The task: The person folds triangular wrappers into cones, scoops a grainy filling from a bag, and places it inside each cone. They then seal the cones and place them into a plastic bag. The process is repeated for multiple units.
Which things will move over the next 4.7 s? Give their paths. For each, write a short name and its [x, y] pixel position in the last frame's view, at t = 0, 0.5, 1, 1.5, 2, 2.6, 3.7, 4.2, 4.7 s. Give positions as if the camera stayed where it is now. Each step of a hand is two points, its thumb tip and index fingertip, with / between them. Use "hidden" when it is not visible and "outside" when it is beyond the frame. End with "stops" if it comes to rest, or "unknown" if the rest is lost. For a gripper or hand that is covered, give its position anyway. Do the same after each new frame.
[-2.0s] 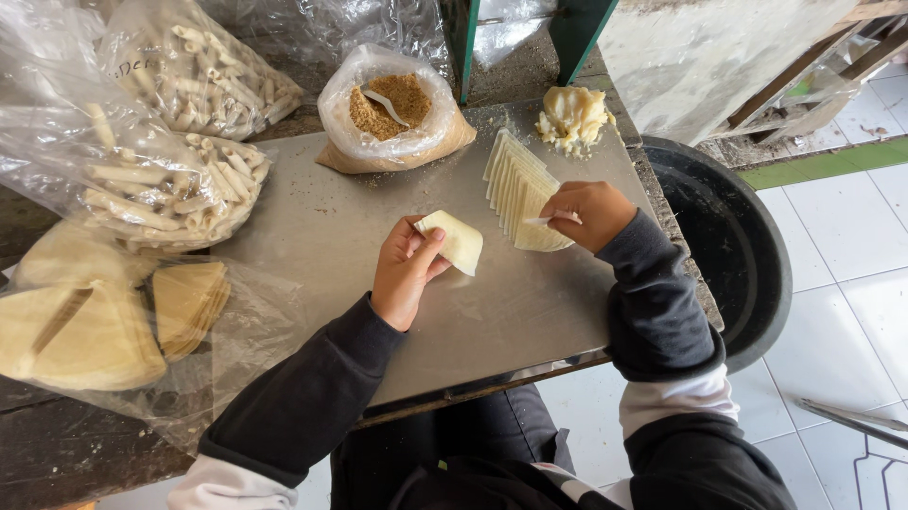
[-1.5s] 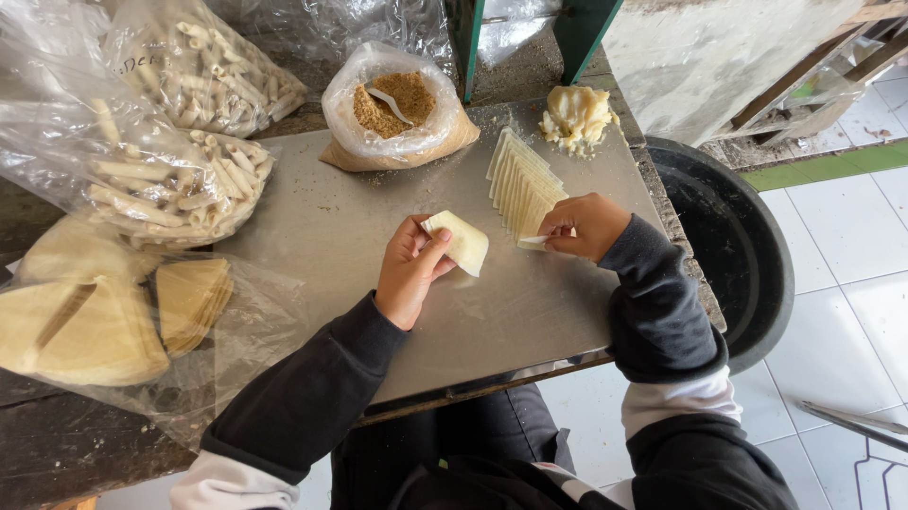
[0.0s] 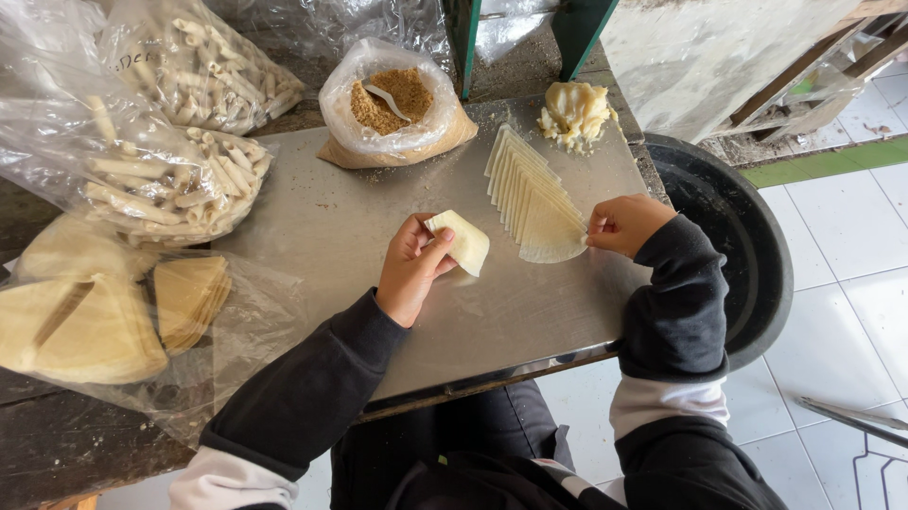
thin triangular wrapper: hidden hidden hidden [550, 203] [550, 232] [556, 233] [556, 233] [556, 233] hidden
thin triangular wrapper: hidden hidden hidden hidden hidden hidden hidden [541, 182] [550, 240]
left hand: [447, 232]/[448, 224] [455, 234]/[457, 226] [455, 238]/[461, 233] [451, 235]/[458, 229] [453, 237]/[459, 232] [459, 242]/[463, 239] [478, 253]/[477, 242] [458, 236]/[463, 227] [452, 234]/[450, 226]
right hand: [591, 243]/[599, 235] [504, 251]/[523, 223] [488, 243]/[485, 232] [565, 203]/[552, 202] [581, 245]/[555, 239] [511, 280]/[518, 245] [492, 242]/[487, 241] [565, 184]/[559, 178] [583, 237]/[557, 234]

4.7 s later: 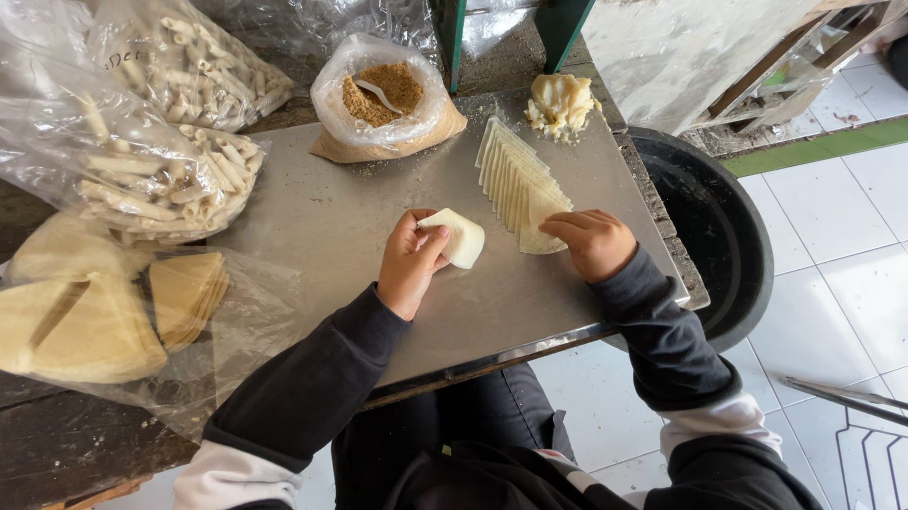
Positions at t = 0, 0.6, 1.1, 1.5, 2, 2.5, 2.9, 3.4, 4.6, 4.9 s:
thin triangular wrapper: hidden hidden hidden hidden [497, 227] [547, 233] [549, 232] [564, 239] stops
left hand: [444, 228]/[442, 221] [443, 231]/[459, 213] [469, 253]/[476, 227] [469, 248]/[469, 233] [469, 248]/[464, 234] [454, 236]/[450, 226] [454, 235]/[451, 225] [458, 249]/[472, 234] [475, 253]/[467, 252] [473, 252]/[467, 248]
right hand: [572, 228]/[546, 225] [509, 266]/[515, 229] [486, 247]/[484, 241] [485, 246]/[482, 243] [515, 233]/[506, 226] [570, 223]/[551, 223] [561, 254]/[549, 242] [471, 272]/[486, 253] [472, 278]/[476, 257] [482, 264]/[481, 254]

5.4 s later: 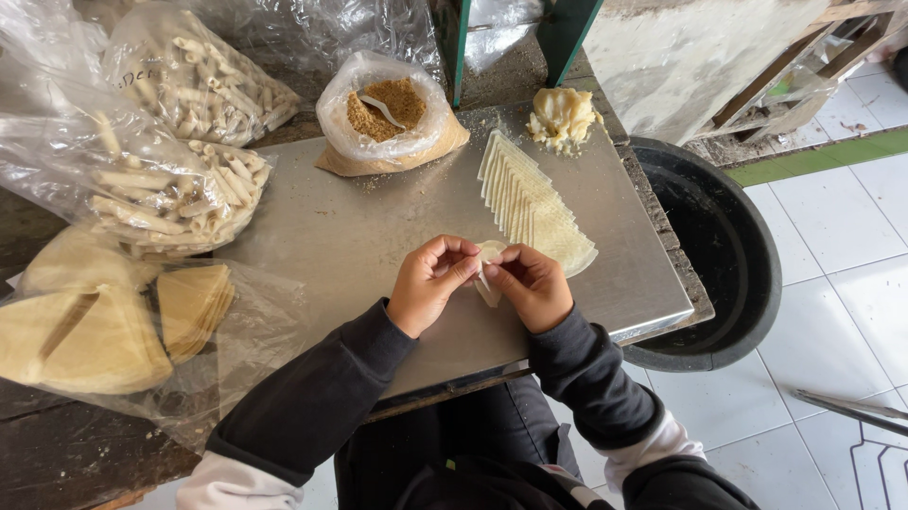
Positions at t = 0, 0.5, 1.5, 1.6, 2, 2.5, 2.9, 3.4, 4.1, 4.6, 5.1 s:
small stack of pale triangular wrappers: [485, 269] [471, 247] hidden hidden hidden hidden hidden hidden hidden hidden hidden
thin triangular wrapper: hidden [573, 196] [573, 265] [573, 265] hidden hidden hidden hidden hidden hidden hidden
thin triangular wrapper: hidden hidden [583, 317] [599, 329] [575, 287] [560, 274] [574, 273] stops
left hand: [472, 261]/[475, 253] [444, 239]/[450, 216] [565, 357]/[553, 316] [582, 378]/[562, 330] [563, 311]/[549, 287] [556, 289]/[539, 267] outside/[827, 476] [554, 175]/[569, 160] [508, 223]/[469, 172] [561, 257]/[507, 201] [565, 259]/[512, 201]
right hand: [493, 269]/[492, 262] [589, 215]/[570, 211] [596, 324]/[573, 307] [605, 325]/[590, 311] [588, 272]/[589, 254] [560, 251]/[570, 234] [705, 125]/[718, 120] [609, 320]/[588, 324] [597, 179]/[554, 151] [568, 161]/[555, 158] [602, 129]/[571, 114]

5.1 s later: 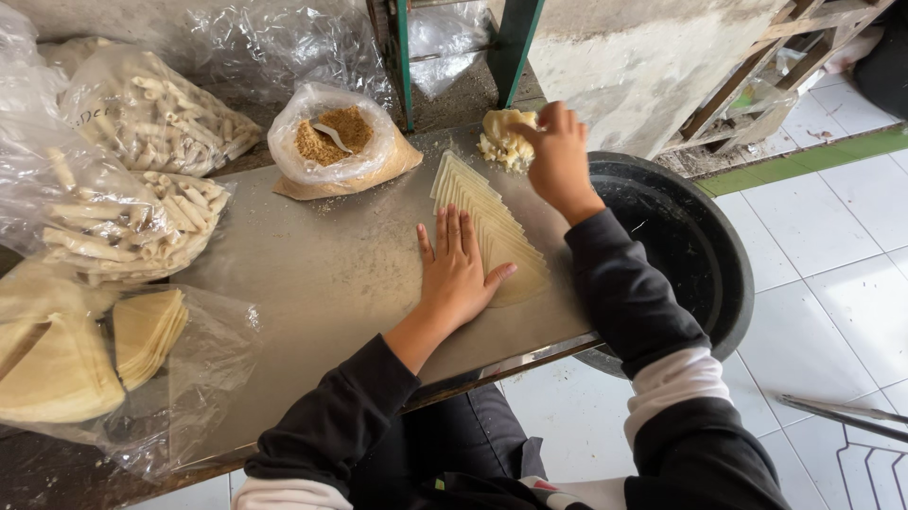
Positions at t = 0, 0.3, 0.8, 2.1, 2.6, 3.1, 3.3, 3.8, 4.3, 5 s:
right hand: [544, 141]/[513, 128] [509, 147]/[482, 142] [512, 143]/[496, 142] [536, 234]/[490, 244] [507, 189]/[463, 195] [542, 157]/[507, 140] [540, 163]/[513, 153] [539, 249]/[496, 239] [535, 236]/[488, 249] [511, 146]/[477, 133]

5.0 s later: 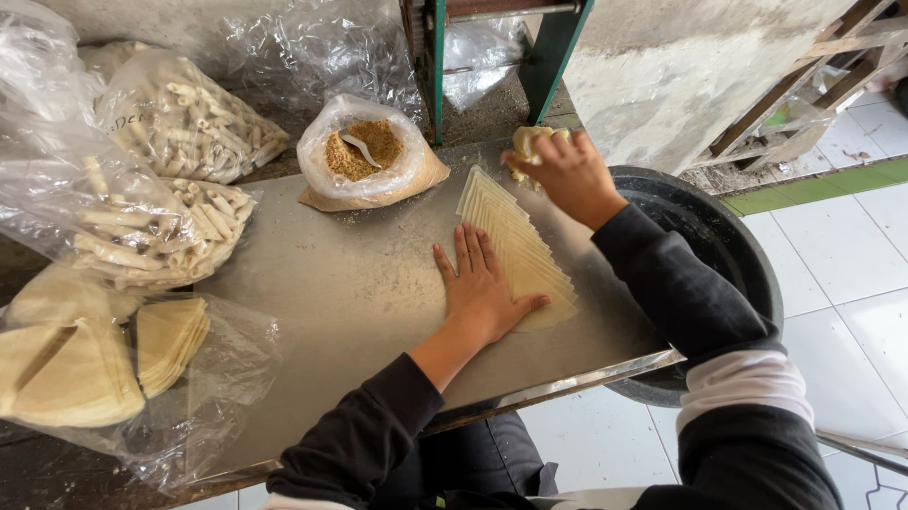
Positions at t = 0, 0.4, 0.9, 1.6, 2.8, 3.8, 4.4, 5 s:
left hand: [549, 301]/[475, 230] [549, 294]/[475, 224] [528, 268]/[472, 220] [529, 269]/[474, 221] [500, 221]/[454, 192] [503, 229]/[463, 188] [505, 235]/[461, 189] [504, 237]/[461, 189]
right hand: [541, 166]/[507, 151] [562, 180]/[544, 159] [543, 223]/[498, 209] [521, 187]/[479, 188] [524, 160]/[481, 146] [532, 177]/[484, 162] [511, 166]/[481, 150] [498, 160]/[480, 142]

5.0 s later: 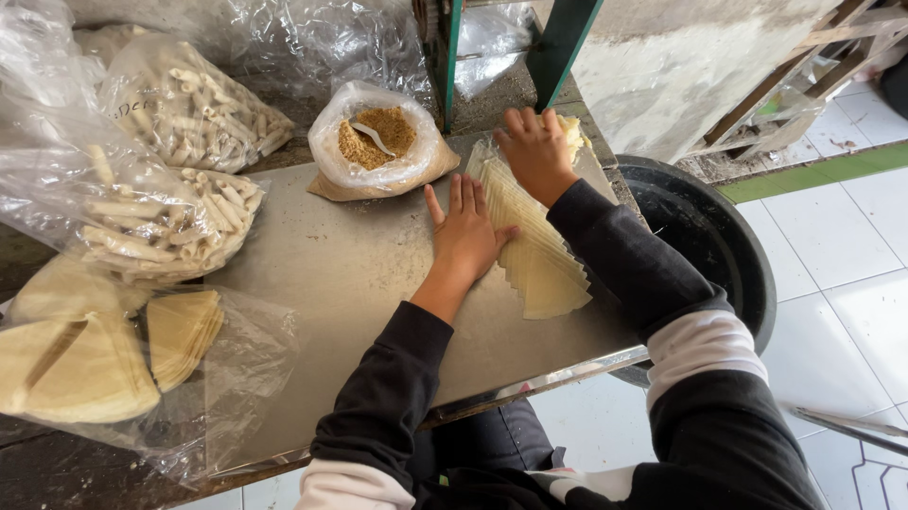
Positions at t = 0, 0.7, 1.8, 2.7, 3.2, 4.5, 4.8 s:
thin triangular wrapper: [552, 292] [552, 292] [552, 292] [545, 297] [548, 295] [413, 285] [436, 281]
left hand: [518, 226]/[473, 179] [525, 223]/[493, 181] [539, 314]/[531, 307] [538, 317]/[537, 301] [533, 314]/[529, 297] [386, 308]/[378, 294] [410, 307]/[390, 303]
right hand: [510, 148]/[492, 131] [605, 227]/[550, 209] [603, 306]/[555, 278] [565, 311]/[544, 278] [562, 313]/[567, 282] [422, 297]/[413, 259] [383, 146]/[380, 121]

